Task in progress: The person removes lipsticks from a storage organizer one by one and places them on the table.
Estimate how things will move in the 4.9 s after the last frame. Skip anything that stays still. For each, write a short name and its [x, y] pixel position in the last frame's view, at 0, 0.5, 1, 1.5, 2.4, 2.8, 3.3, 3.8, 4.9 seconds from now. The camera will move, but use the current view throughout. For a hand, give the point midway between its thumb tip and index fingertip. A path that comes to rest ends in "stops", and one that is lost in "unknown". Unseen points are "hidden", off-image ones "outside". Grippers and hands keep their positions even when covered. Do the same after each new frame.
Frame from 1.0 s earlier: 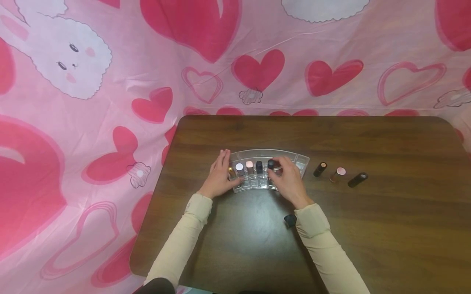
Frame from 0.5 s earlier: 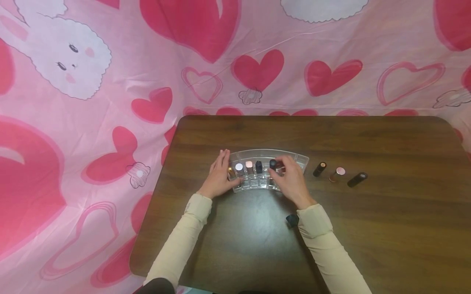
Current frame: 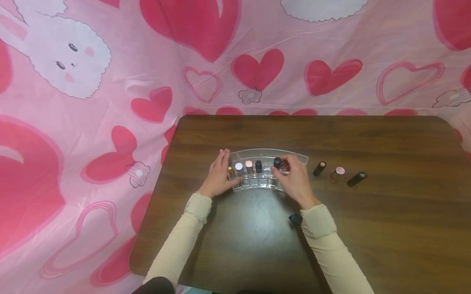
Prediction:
black lipstick with gold band: [277, 163] [284, 162] [293, 161] [304, 160] [320, 160] [330, 159] [343, 160] [356, 161] [385, 166]
right hand: [276, 166] [283, 165] [292, 163] [304, 162] [321, 161] [331, 160] [343, 160] [357, 161] [388, 164]

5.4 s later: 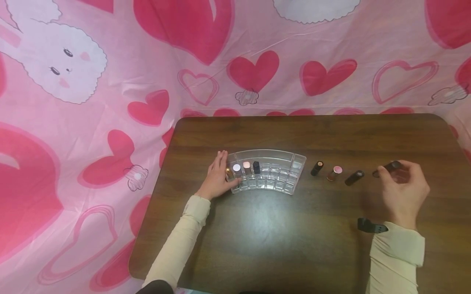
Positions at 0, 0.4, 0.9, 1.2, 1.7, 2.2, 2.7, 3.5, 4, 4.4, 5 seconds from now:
black lipstick with gold band: [389, 168] [388, 170] [384, 174] [383, 175] [379, 179] [376, 183] stops
right hand: [391, 166] [389, 168] [386, 172] [385, 174] [382, 179] [380, 181] [380, 182] [378, 183] [378, 181] [389, 172] [379, 164]

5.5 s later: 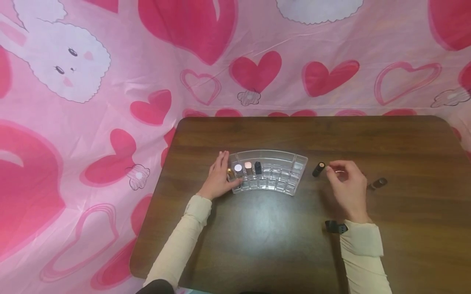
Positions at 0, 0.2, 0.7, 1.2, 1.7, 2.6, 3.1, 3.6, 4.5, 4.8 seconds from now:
right hand: [332, 167] [314, 170] [283, 175] [265, 176] [260, 169] stops

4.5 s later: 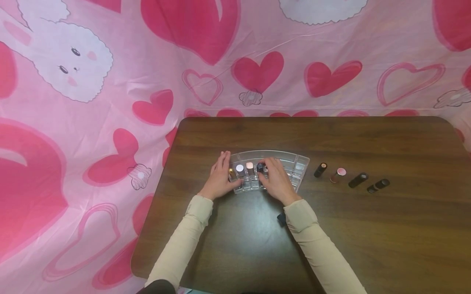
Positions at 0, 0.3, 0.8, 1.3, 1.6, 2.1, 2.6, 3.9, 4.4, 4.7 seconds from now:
dark navy square lipstick: [261, 167] [261, 167] [262, 166] [263, 166] [264, 165] [269, 166] [274, 168] [292, 174] [300, 176] [306, 178]
right hand: [259, 169] [259, 169] [260, 167] [261, 166] [263, 166] [267, 167] [272, 170] [290, 176] [299, 178] [305, 180]

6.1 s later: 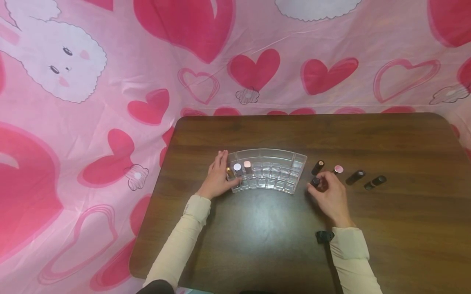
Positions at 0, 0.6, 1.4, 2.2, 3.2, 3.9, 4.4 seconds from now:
right hand: [315, 184] [315, 185] [315, 186] [314, 185] [315, 182] [319, 174] [322, 168]

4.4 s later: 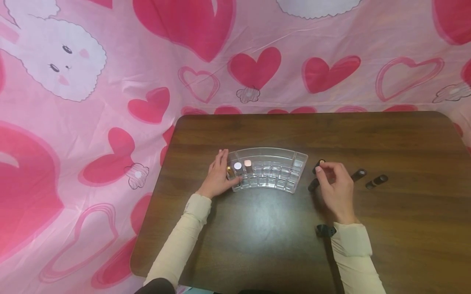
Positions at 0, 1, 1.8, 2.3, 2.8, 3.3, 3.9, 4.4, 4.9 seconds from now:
right hand: [323, 168] [268, 172] [250, 169] [247, 166] stops

